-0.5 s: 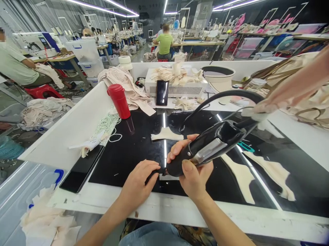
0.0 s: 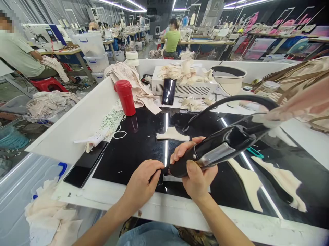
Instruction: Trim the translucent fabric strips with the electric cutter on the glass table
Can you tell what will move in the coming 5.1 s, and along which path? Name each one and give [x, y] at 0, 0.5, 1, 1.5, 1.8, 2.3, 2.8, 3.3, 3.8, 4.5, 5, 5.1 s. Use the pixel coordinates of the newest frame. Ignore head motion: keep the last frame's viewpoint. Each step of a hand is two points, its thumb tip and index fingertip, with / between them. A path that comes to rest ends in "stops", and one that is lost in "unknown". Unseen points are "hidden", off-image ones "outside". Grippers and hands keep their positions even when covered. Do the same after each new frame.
black electric cutter: [216, 150] [222, 157] [259, 147] [254, 149] [243, 149] [240, 150] [244, 159] [251, 162] [275, 158] [253, 151] [246, 152] [252, 155]
translucent fabric strip: [168, 177] [168, 178] [185, 176] [186, 177] [185, 177] [184, 177] [178, 179] [179, 176] [177, 168] [177, 174] stops
left hand: [159, 171]/[166, 168] [160, 173]/[168, 173] [172, 175]/[182, 175] [173, 187]/[188, 170] [175, 190]/[186, 169] [175, 194]/[186, 168] [176, 195]/[187, 168] [174, 191]/[179, 177] [163, 156]/[165, 159] [178, 192]/[187, 169] stops
right hand: [187, 160]/[195, 143] [190, 169]/[197, 146] [214, 156]/[240, 130] [213, 155]/[232, 134] [208, 154]/[226, 135] [205, 155]/[224, 139] [204, 165]/[219, 145] [211, 167]/[226, 145] [230, 158]/[249, 143] [214, 154]/[232, 138] [209, 156]/[226, 141] [211, 159]/[228, 142]

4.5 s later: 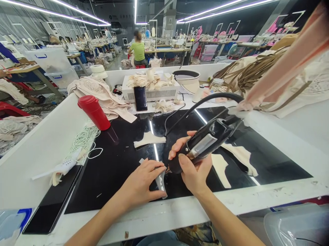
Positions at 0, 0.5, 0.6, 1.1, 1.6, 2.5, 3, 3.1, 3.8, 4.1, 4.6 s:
black electric cutter: [203, 143] [199, 145] [203, 146] [209, 156] [211, 162] [226, 150] [214, 155] [212, 153] [207, 156] [208, 159] [207, 160]
translucent fabric strip: [160, 179] [160, 181] [160, 181] [160, 182] [161, 183] [167, 177] stops
left hand: [165, 196]/[168, 170] [164, 199]/[169, 171] [165, 199]/[169, 171] [164, 200]/[170, 172] [164, 200]/[170, 172] [161, 197]/[169, 187] [160, 194]/[170, 186] [160, 191]/[170, 183] [160, 195]/[170, 180] [160, 195]/[170, 181] [160, 197]/[169, 185]
right hand: [177, 153]/[189, 135] [174, 155]/[185, 138] [176, 158]/[186, 139] [180, 170]/[188, 147] [181, 176]/[189, 154] [195, 159]/[206, 141] [185, 165]/[195, 145] [185, 163]/[196, 144] [181, 168]/[192, 146] [181, 170]/[190, 149] [179, 172]/[190, 149]

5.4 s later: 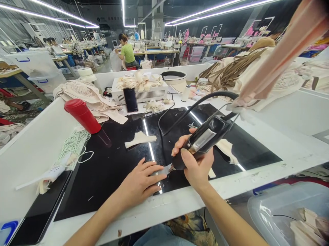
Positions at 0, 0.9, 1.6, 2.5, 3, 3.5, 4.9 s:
black electric cutter: [204, 139] [207, 138] [210, 120] stops
translucent fabric strip: [162, 172] [164, 171] [158, 175] [150, 165] [139, 140] [140, 139] hidden
left hand: [158, 187]/[168, 178] [158, 187]/[167, 178] [150, 171]/[151, 172] [148, 167]/[148, 168] [136, 143]/[136, 143] [136, 140]/[135, 142] [189, 179]/[191, 184]
right hand: [179, 148]/[192, 133] [186, 145]/[197, 131] [196, 158]/[203, 151] [155, 161]/[158, 165] [146, 138]/[143, 141] [144, 134]/[142, 138] [208, 165]/[203, 165]

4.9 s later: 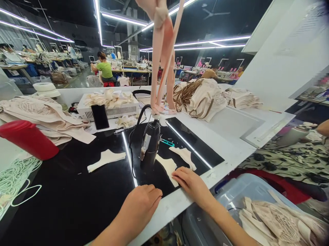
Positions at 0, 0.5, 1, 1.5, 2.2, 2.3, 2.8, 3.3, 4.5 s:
translucent fabric strip: [169, 167] [169, 167] [171, 167] [184, 145] [154, 200] [149, 201] [132, 203] [126, 200] [129, 188]
left hand: [157, 195]/[160, 201] [165, 188]/[167, 178] [167, 187]/[169, 175] [166, 183]/[167, 173] [156, 187]/[157, 190] [152, 191]/[151, 193] [130, 194]/[128, 197] [122, 189]/[118, 193] [123, 191]/[128, 192]
right hand: [174, 176]/[171, 177] [175, 174]/[171, 177] [177, 163]/[176, 166] [199, 143]/[188, 146] [163, 183]/[159, 193] [157, 186]/[154, 188] [145, 198]/[145, 202] [141, 200]/[143, 205] [140, 190]/[138, 193]

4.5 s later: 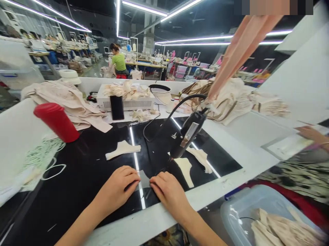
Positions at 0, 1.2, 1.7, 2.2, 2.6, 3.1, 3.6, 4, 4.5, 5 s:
right hand: [154, 183]/[151, 185] [195, 152]/[192, 155] [196, 153]/[191, 156] [196, 154]/[192, 158] [196, 154]/[193, 158] [191, 153]/[189, 155] [193, 153]/[192, 159] [197, 153]/[196, 162] [209, 154]/[203, 155] [206, 168]/[201, 167]

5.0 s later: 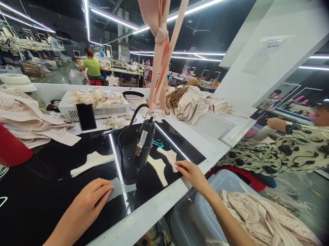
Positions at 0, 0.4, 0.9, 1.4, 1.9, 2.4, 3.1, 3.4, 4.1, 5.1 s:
translucent fabric strip: hidden hidden hidden hidden hidden [169, 159] [171, 159] [171, 158] [181, 155] [130, 206]
left hand: [111, 193]/[114, 190] [111, 193]/[114, 190] [111, 193]/[115, 190] [111, 194]/[114, 191] [111, 193]/[114, 191] [111, 192]/[115, 189] [170, 176]/[176, 172] [171, 175]/[174, 171] [171, 179]/[177, 179] [123, 223]/[121, 226]
right hand: [178, 166]/[174, 166] [177, 166]/[173, 168] [177, 170]/[175, 168] [177, 172]/[172, 171] [177, 169]/[175, 171] [177, 167]/[175, 171] [179, 161]/[177, 163] [178, 159]/[177, 162] [190, 149]/[186, 153] [131, 195]/[137, 204]

